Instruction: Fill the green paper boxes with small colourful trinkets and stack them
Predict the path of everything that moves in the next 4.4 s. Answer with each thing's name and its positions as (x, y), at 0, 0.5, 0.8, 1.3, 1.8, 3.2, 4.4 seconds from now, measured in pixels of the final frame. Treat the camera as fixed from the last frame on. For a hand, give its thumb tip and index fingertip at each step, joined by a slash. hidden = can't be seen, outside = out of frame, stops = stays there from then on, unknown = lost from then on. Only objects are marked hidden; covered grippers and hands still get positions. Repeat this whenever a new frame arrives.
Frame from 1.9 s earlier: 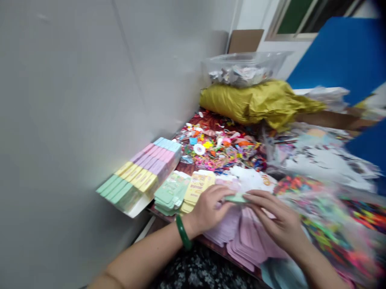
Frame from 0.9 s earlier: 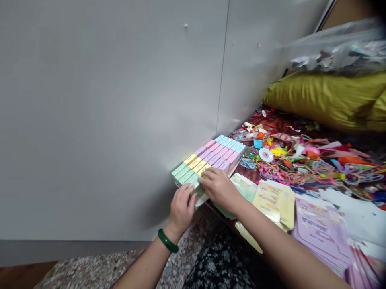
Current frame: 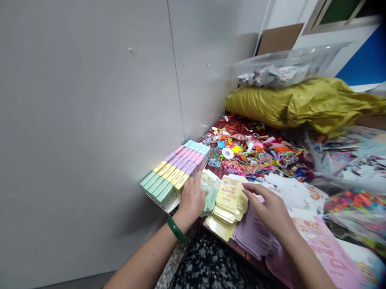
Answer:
green paper box: (209, 188) (241, 217) (277, 235) (293, 236) (292, 234) (281, 232) (269, 202)
left hand: (205, 190)/(201, 171) (242, 230)/(253, 214) (285, 249)/(307, 245) (313, 237)/(282, 194) (297, 216)/(276, 196) (302, 249)/(293, 234) (263, 198)/(260, 192)
right hand: (245, 191)/(243, 187) (256, 205)/(255, 213) (298, 220)/(291, 226) (309, 222)/(311, 205) (306, 219)/(298, 205) (301, 229)/(292, 216) outside/(382, 149)

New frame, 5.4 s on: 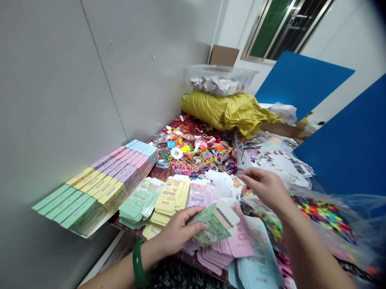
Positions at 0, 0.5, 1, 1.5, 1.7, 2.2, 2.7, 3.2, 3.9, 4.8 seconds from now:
green paper box: (213, 224) (217, 232) (216, 231) (214, 230) (213, 231) (210, 228) (209, 228) (211, 234) (207, 228) (205, 223)
white die-cut sticker: hidden hidden hidden hidden hidden (218, 187) (222, 186) (220, 187) (223, 185) (215, 206)
left hand: (209, 226)/(212, 213) (211, 234)/(215, 224) (210, 233)/(213, 222) (209, 230)/(213, 219) (208, 232)/(211, 219) (205, 230)/(209, 219) (205, 229)/(208, 217) (207, 232)/(209, 220) (203, 226)/(205, 215) (204, 225)/(206, 212)
right hand: (237, 179)/(237, 184) (211, 173)/(211, 172) (210, 177)/(207, 171) (210, 171)/(209, 171) (207, 175)/(207, 175) (211, 177)/(209, 175) (216, 175)/(215, 176) (213, 178)/(212, 178) (233, 173)/(233, 175) (223, 209)/(216, 211)

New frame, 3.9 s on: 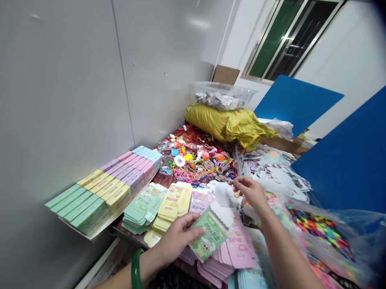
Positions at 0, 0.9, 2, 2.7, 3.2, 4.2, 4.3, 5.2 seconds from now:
green paper box: (209, 233) (208, 228) (214, 228) (210, 230) (213, 227) (195, 224) (191, 221) (175, 208)
white die-cut sticker: (225, 193) (218, 211) hidden hidden hidden hidden hidden hidden
left hand: (206, 230)/(208, 221) (207, 230)/(209, 218) (208, 230)/(208, 218) (205, 229)/(204, 216) (210, 228)/(210, 216) (189, 226)/(193, 215) (184, 225)/(189, 214) (169, 212)/(174, 203)
right hand: (234, 182)/(234, 184) (225, 214)/(219, 216) (272, 206)/(265, 206) (317, 219)/(317, 225) (313, 209)/(319, 221) (201, 178)/(205, 184) (198, 169)/(200, 172) (193, 159)/(196, 160)

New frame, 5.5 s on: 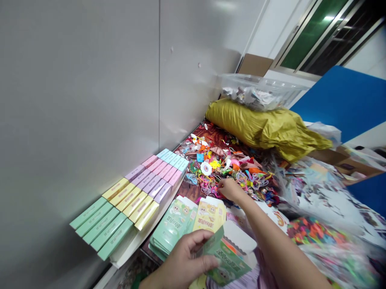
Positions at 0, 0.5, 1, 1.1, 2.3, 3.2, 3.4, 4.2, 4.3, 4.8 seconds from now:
green paper box: (227, 257) (237, 273) (232, 273) (227, 258) (270, 271) (264, 263) (263, 267) (271, 275) (269, 273) (275, 286)
orange plastic trinket: (235, 180) (238, 182) (242, 184) (244, 184) hidden hidden hidden hidden hidden hidden
left hand: (222, 266)/(223, 246) (232, 282)/(232, 257) (226, 280)/(226, 254) (223, 268)/(224, 246) (278, 287)/(277, 269) (259, 249)/(264, 240) (263, 259)/(265, 252) (270, 283)/(271, 265) (267, 280)/(270, 265) outside/(274, 274)
right hand: (220, 191)/(220, 191) (219, 189)/(220, 191) (235, 171)/(234, 172) (241, 171)/(238, 172) outside unknown

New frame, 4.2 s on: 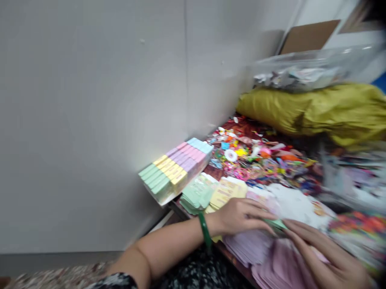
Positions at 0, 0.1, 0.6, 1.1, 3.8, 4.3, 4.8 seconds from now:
green paper box: (276, 226) (273, 224) (272, 224) (163, 189) hidden hidden hidden
left hand: (272, 229)/(278, 220) (269, 227)/(276, 219) (263, 223)/(272, 216) (160, 198)/(162, 187) unknown
right hand: (291, 240)/(282, 227) (291, 240)/(282, 223) (288, 238)/(278, 217) (174, 185)/(165, 181) unknown

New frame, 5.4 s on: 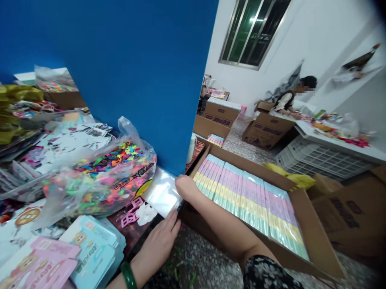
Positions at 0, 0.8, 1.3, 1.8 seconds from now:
clear plastic sleeve: (163, 192) (164, 192) (165, 194) (155, 192)
left hand: (170, 233)/(180, 222) (171, 230)/(179, 213) (174, 230)/(179, 213) (176, 225)/(181, 211)
right hand: (179, 184)/(177, 184) (178, 178)/(178, 178) (176, 181)/(178, 184) (160, 164)/(172, 167)

